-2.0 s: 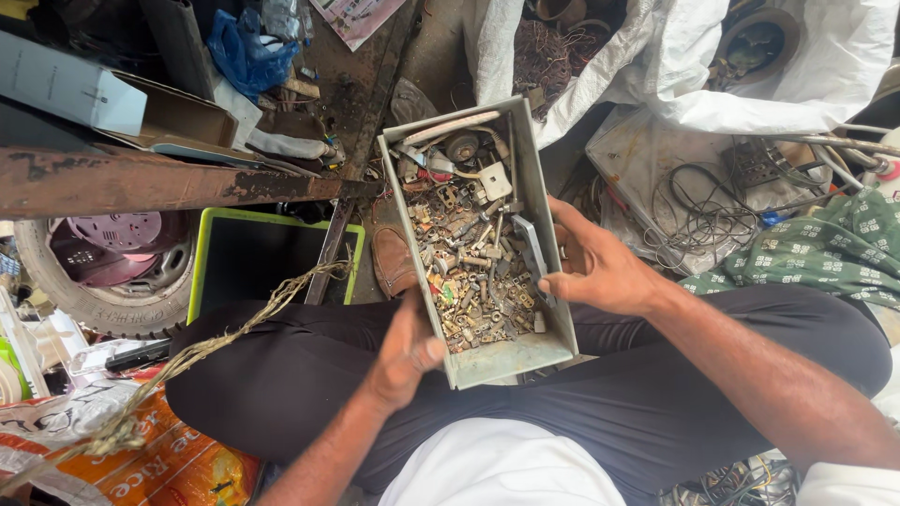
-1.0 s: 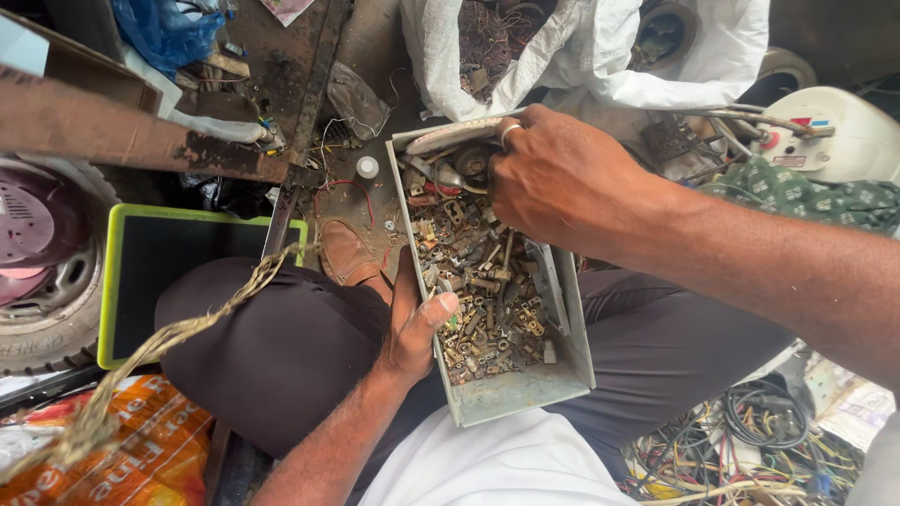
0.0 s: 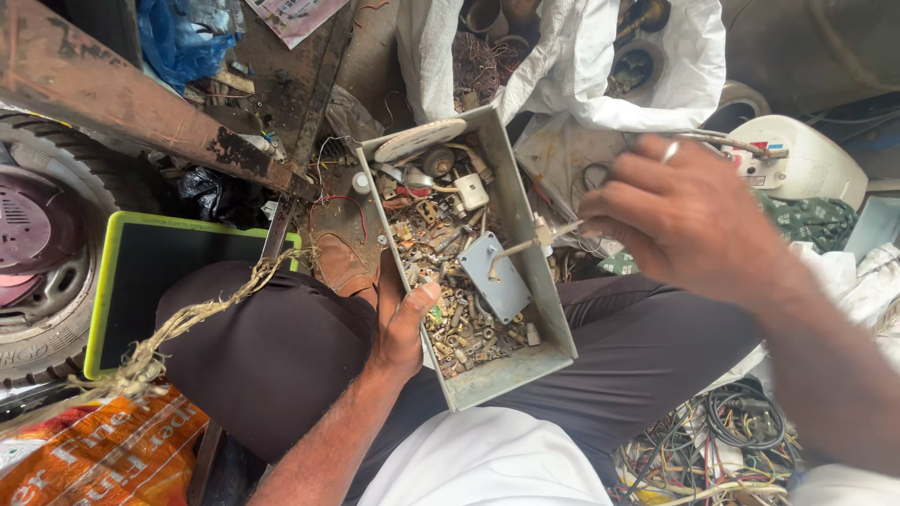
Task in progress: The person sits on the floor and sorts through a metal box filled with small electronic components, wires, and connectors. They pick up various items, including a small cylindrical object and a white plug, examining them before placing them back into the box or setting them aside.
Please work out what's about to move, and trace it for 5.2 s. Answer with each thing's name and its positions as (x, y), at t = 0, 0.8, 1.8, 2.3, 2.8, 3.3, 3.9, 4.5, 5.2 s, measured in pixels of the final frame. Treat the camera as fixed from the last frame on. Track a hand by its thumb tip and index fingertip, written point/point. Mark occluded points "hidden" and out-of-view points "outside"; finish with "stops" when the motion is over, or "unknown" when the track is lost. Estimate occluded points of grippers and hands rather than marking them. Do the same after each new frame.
grey rectangular metal box of scrap: (467, 261) (449, 261) (450, 262) (447, 262) (445, 262) (451, 263) (463, 270) stops
bent metal tube with bracket: (541, 236) (534, 248) (526, 242) (523, 224) (521, 229) (510, 196) (474, 157) (467, 138) (467, 138)
left hand: (427, 292)/(419, 237) (417, 292)/(404, 245) (414, 292)/(405, 249) (415, 292)/(405, 246) (413, 292)/(403, 246) (417, 297)/(407, 247) stops
right hand: (591, 229)/(592, 209) (561, 252)/(565, 240) (554, 242)/(545, 246) (565, 235)/(538, 247) (572, 240)/(539, 236) (545, 223)/(546, 200) (489, 170)/(484, 158) (479, 205)/(460, 197) (439, 231)/(414, 203)

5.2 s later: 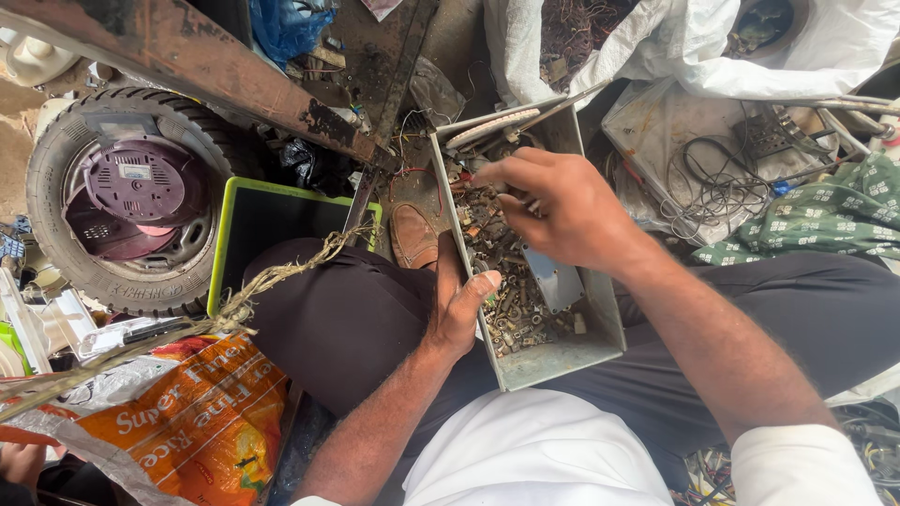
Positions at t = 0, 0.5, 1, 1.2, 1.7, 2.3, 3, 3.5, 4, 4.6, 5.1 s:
grey rectangular metal box of scrap: (527, 246) (524, 244) (519, 245) (525, 247) (519, 239) (548, 293) (536, 262) (557, 297) (515, 261) (520, 240) (515, 241)
blue-grey rectangular plate: (555, 277) (555, 277) (555, 277) (555, 277) (555, 277) (555, 277) (555, 277) (555, 277) (555, 277) (547, 269) (574, 272)
small flat brass piece: hidden (504, 185) (505, 185) (499, 188) (489, 185) (309, 237) outside outside hidden hidden hidden
left hand: (490, 279)/(478, 228) (486, 279)/(475, 227) (483, 278)/(472, 227) (482, 278)/(473, 226) (483, 277)/(472, 227) (497, 258)/(477, 204) (503, 258)/(477, 209) (515, 253)/(507, 220) (486, 271)/(466, 215) (486, 279)/(473, 223) (486, 277)/(473, 229)
right hand: (507, 208)/(483, 178) (519, 192)/(509, 168) (516, 191)/(505, 167) (509, 194)/(499, 186) (511, 194)/(498, 187) unknown

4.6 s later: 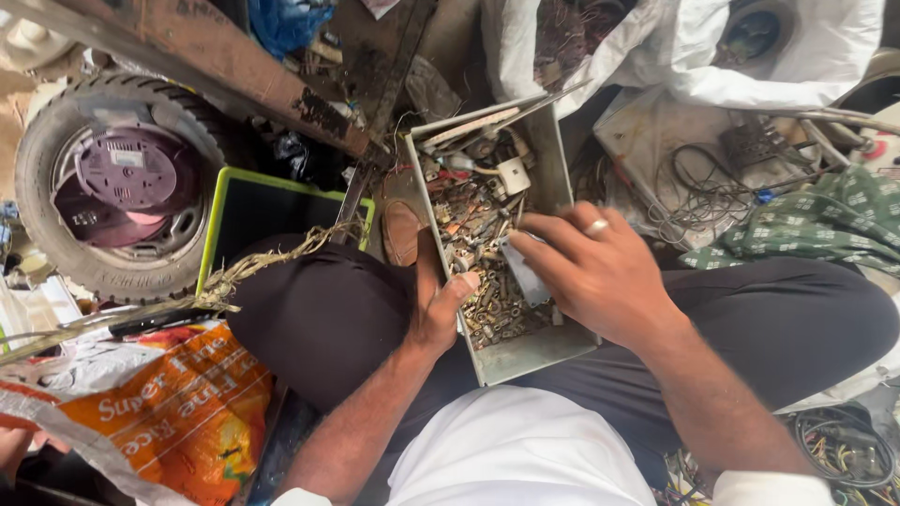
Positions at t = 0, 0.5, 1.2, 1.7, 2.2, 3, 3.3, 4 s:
blue-grey rectangular plate: (527, 271) (552, 275) (498, 150) (508, 145) (497, 145) stops
right hand: (545, 267)/(521, 232) (574, 287)/(556, 265) (527, 151)/(540, 136) (551, 146)/(564, 113) (583, 194)/(596, 178) (556, 237)/(523, 217) (512, 230)/(494, 211) (492, 237)/(487, 216)

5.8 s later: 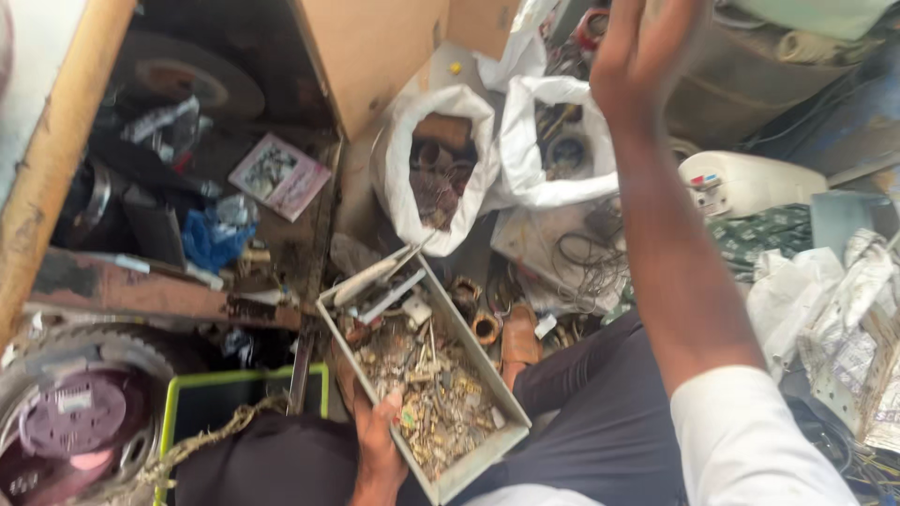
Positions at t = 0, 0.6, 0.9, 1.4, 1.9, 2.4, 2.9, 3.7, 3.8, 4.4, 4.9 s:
grey rectangular metal box of scrap: (422, 377) (431, 364) (427, 359) (425, 359) (420, 360) (415, 359) (416, 358) (413, 355) (419, 354) (420, 355) (410, 357)
left hand: (392, 387)/(369, 351) (402, 400)/(388, 354) (402, 398)/(389, 352) (401, 402)/(389, 357) (398, 406)/(384, 357) (395, 404)/(381, 361) (395, 405)/(382, 358) (386, 404)/(373, 360) (390, 409)/(378, 360) (387, 410)/(369, 360) (382, 409)/(372, 359)
right hand: outside (513, 321)/(483, 312) (464, 358)/(440, 347) (444, 383)/(434, 363) (423, 405)/(397, 373) (453, 434)/(432, 410) (416, 365)/(405, 357) (436, 417)/(398, 394) (419, 396)/(379, 372) (439, 425)/(402, 398) (458, 365)/(429, 345)

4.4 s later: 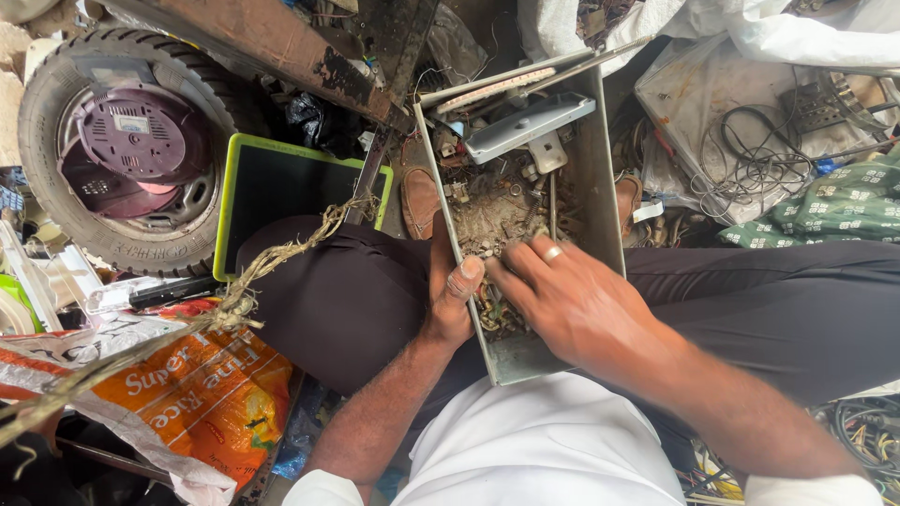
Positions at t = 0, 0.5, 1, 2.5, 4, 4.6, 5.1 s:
grey rectangular metal box of scrap: (525, 218) (516, 216) (525, 219) (521, 221) (537, 232) stops
straight metal rod with end fitting: (553, 204) (553, 204) hidden hidden (532, 121) (526, 137) (532, 142)
white square plug: (548, 152) (548, 152) (548, 152) (548, 152) (546, 170) (525, 167) (525, 167)
left hand: (471, 267)/(457, 201) (470, 266)/(465, 201) (479, 263)/(473, 203) (477, 263)/(471, 207) (479, 259)/(484, 211) stops
right hand: (531, 308)/(497, 262) (586, 253)/(561, 215) (550, 214)/(548, 200) (571, 266)/(550, 246) (572, 136)/(553, 123) (546, 144)/(549, 140) (556, 150)/(557, 143)

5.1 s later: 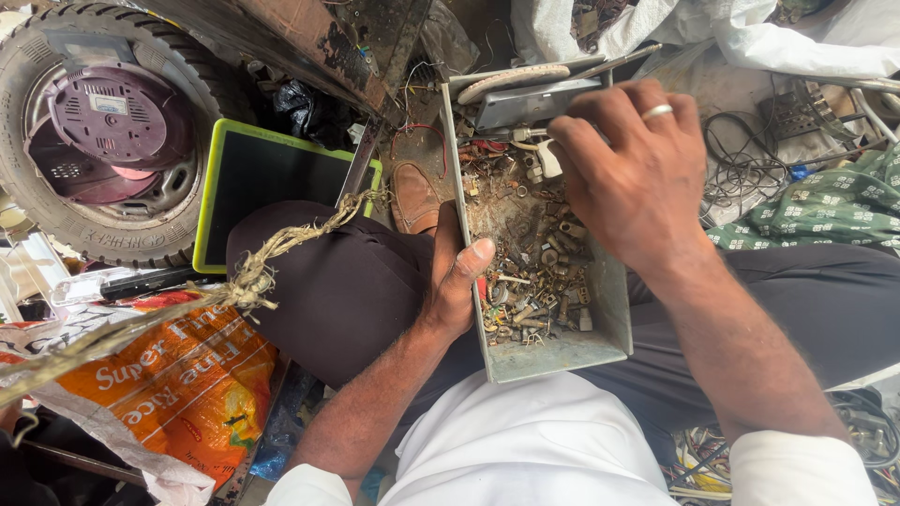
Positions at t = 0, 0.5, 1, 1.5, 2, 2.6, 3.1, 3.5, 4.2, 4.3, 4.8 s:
grey rectangular metal box of scrap: (537, 225) (532, 217) (529, 215) (534, 215) (530, 215) (527, 216) (528, 215) (526, 213) stops
straight metal rod with end fitting: (541, 132) (571, 123) stops
small brass connector: hidden hidden hidden hidden hidden hidden hidden hidden (546, 247) (540, 239) (541, 222)
right hand: (563, 142)/(565, 134) (609, 247)/(572, 214) (543, 276)/(533, 252) (520, 207)/(517, 195) (554, 230)/(557, 208) (583, 219)/(564, 193) (525, 252)/(521, 227) (525, 236)/(509, 210) (551, 245)/(555, 232) (555, 239)/(559, 227) (579, 228)/(571, 201)

